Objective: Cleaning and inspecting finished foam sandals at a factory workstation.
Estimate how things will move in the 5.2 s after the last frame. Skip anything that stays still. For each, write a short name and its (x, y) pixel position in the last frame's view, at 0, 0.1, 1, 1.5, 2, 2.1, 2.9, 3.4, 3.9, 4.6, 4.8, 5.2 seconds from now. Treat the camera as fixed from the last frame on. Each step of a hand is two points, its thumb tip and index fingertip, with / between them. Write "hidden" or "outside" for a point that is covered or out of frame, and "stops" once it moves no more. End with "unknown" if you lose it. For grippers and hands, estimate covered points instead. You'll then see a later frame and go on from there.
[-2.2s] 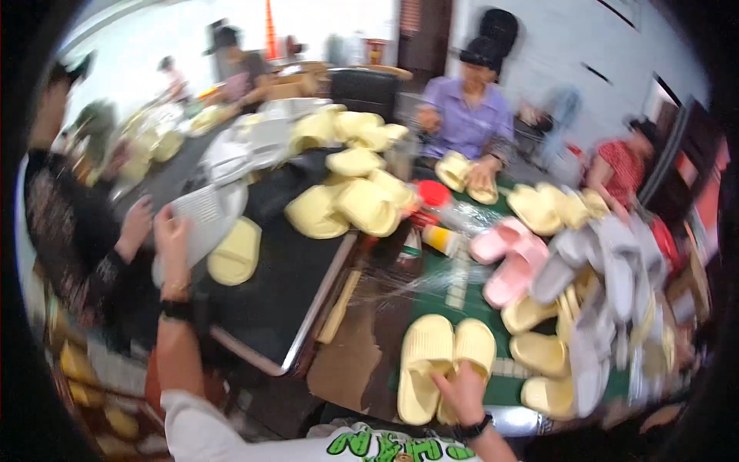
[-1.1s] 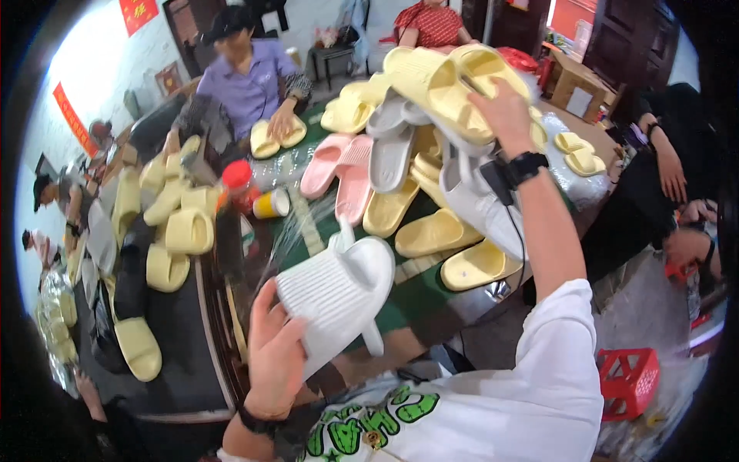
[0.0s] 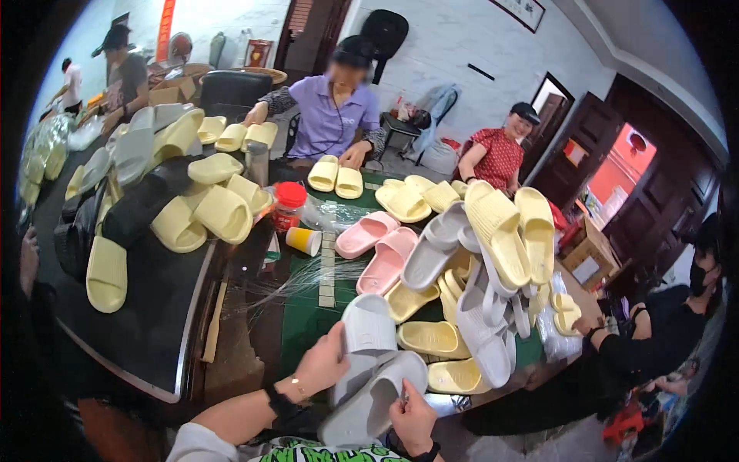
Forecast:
gray foam sandal: (365, 342) (340, 349) (312, 362) (312, 362) (312, 362) (312, 362) (312, 362) (324, 357) (348, 374) stops
gray foam sandal: (374, 402) (373, 394) (362, 363) stops
thin clear plastic tie: hidden hidden hidden (339, 372) (286, 319) hidden hidden hidden hidden hidden hidden hidden
left hand: (344, 359)/(337, 324) (319, 360)/(313, 325) (327, 393)/(328, 375) (336, 382)/(339, 385) (291, 356)/(298, 366) (298, 380)/(300, 390) (284, 362)/(276, 369) (325, 376)/(321, 374) (286, 320)/(278, 308) (308, 317)/(305, 309) (309, 325)/(305, 317) (305, 328)/(304, 324)
right hand: (394, 401)/(412, 379) (399, 395)/(402, 374) (388, 367)/(382, 356) (351, 375)/(359, 347) (380, 393)/(377, 389) (376, 401)/(375, 396) (345, 375)/(347, 376) (360, 374)/(358, 360) (361, 378)/(361, 360) (347, 373)/(349, 356) (346, 376)/(350, 361) (345, 382)/(350, 363)

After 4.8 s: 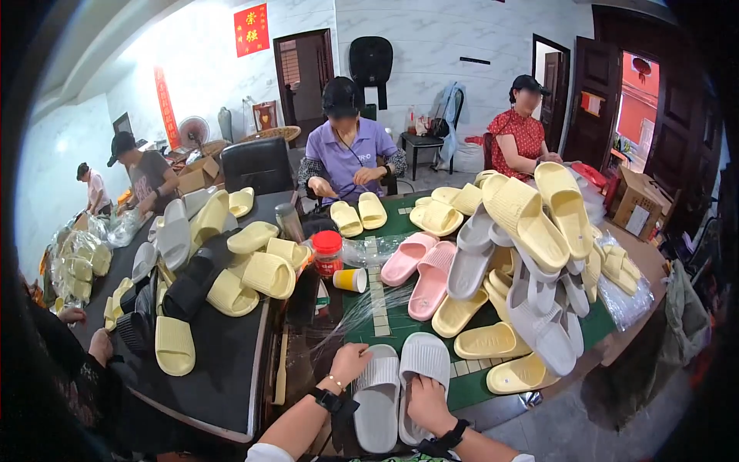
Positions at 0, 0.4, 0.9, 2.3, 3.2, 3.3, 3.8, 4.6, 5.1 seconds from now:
gray foam sandal: (424, 381) (423, 380) (423, 387) (423, 387) (427, 388) (427, 389) (424, 389) (422, 402) (422, 402)
left hand: (370, 353)/(367, 347) (365, 357)/(365, 353) (375, 354)/(375, 347) (384, 349)/(383, 348) (413, 350)/(413, 351) (415, 352)/(416, 352) (400, 342)/(406, 341) (395, 350)/(400, 349) (395, 351)/(402, 352)
right hand: (411, 394)/(413, 379) (411, 400)/(413, 381) (419, 406)/(417, 387) (420, 425)/(419, 419) (414, 405)/(417, 389) (414, 405)/(417, 390) (416, 408)/(413, 396) (404, 353)/(401, 347) (410, 348)/(409, 346)

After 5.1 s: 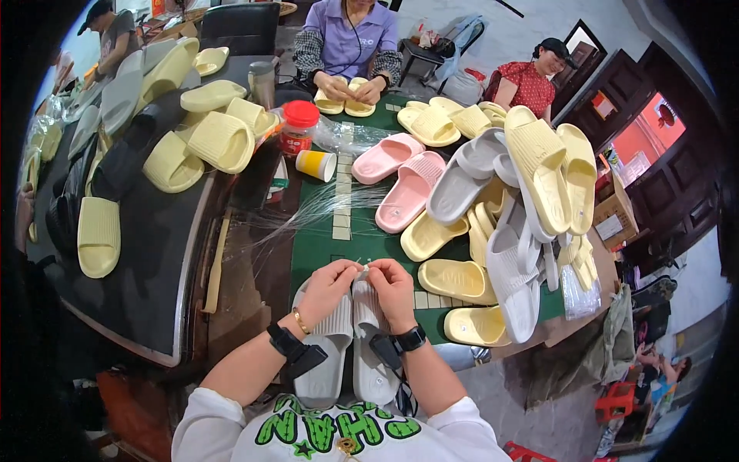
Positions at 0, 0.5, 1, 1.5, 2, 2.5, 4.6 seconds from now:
thin clear plastic tie: (364, 267) (365, 270) (363, 271) (364, 269) (353, 279) (351, 272) hidden
left hand: (354, 269)/(361, 272) (358, 273)/(360, 275) (358, 278)/(360, 276) (359, 275)/(360, 275) (348, 278)/(345, 278) (346, 274)/(347, 273) (338, 264)/(340, 261)
right hand: (370, 270)/(369, 266) (373, 269)/(370, 267) (374, 271)/(370, 270) (372, 271)/(368, 271) (358, 277)/(358, 275) (355, 273)/(355, 270) (351, 336)/(360, 333)

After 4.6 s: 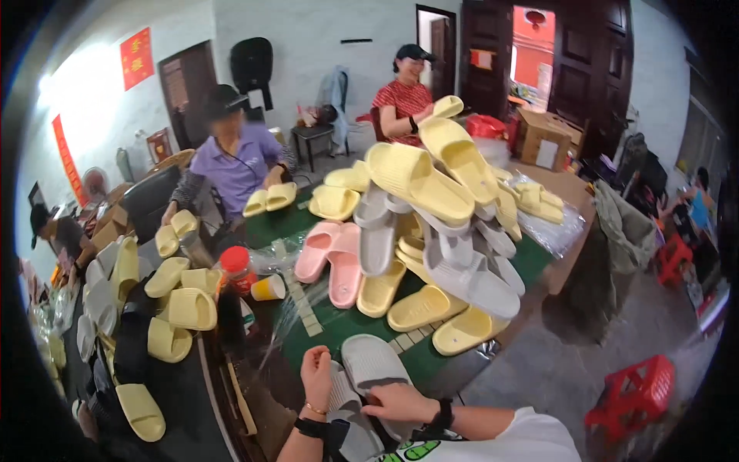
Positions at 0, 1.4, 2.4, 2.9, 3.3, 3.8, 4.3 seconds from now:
gray foam sandal: (350, 422) (517, 263) stops
gray foam sandal: (379, 381) (537, 257) (545, 264) stops
yellow foam sandal: hidden hidden (100, 352) (195, 379) (323, 406) (293, 422) (336, 413)
yellow foam sandal: hidden hidden (79, 339) (211, 279) (379, 358) (411, 363) (383, 386)
left hand: (325, 354)/(326, 351) (301, 400)/(302, 397) (104, 375)/(96, 376) (169, 419)/(158, 402) (292, 428)/(281, 408) (237, 418)/(232, 403) (335, 409)/(311, 387)
right hand: (362, 400)/(372, 394) (532, 266)/(538, 264) (513, 262)/(513, 256) (380, 340)/(370, 320) (398, 342)/(388, 337) (437, 323)/(431, 315) (396, 367)/(395, 340)

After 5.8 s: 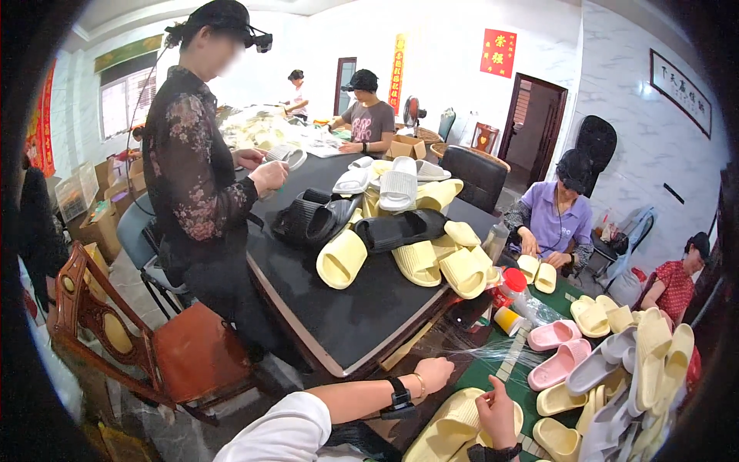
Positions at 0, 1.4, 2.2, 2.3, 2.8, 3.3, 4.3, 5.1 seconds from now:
thin clear plastic tie: hidden hidden (482, 409) (473, 425) (445, 444) outside (481, 414) (492, 397)
left hand: (449, 371)/(445, 368) (440, 347)/(438, 342) (460, 394)/(464, 384) (459, 418)/(465, 409) (430, 424)/(423, 434) outside (455, 380)/(447, 378) (484, 399)/(485, 395)
right hand: (480, 401)/(492, 380) (500, 370)/(499, 372) (503, 434)/(504, 431) (483, 437)/(484, 434) (463, 460)/(467, 455) outside (517, 432)/(524, 424) (498, 403)/(499, 400)

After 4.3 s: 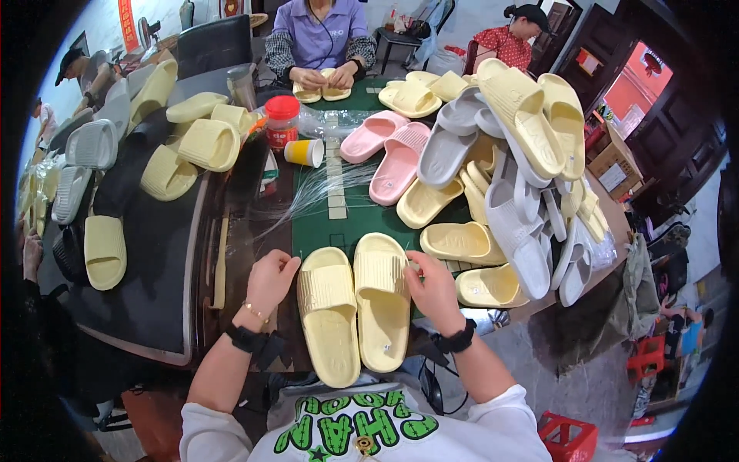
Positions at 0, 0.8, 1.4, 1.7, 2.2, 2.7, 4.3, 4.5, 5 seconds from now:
thin clear plastic tie: (352, 277) (348, 251) (345, 255) (345, 258) (351, 256) (364, 258) (363, 255) (351, 255) (350, 259)
left hand: (296, 261)/(289, 263) (341, 258)/(340, 251) (340, 260)/(336, 256) (341, 262)/(336, 258) (345, 262)/(344, 256) (356, 263)/(354, 257) (360, 261)/(357, 254) (347, 257)/(344, 251) (350, 262)/(347, 258)
right hand: (409, 271)/(409, 257) (359, 255)/(358, 249) (357, 260)/(354, 256) (357, 262)/(354, 257) (359, 260)/(358, 256) (368, 262)/(369, 258) (365, 261)/(363, 258) (356, 258)/(358, 256) (357, 261)/(358, 258)

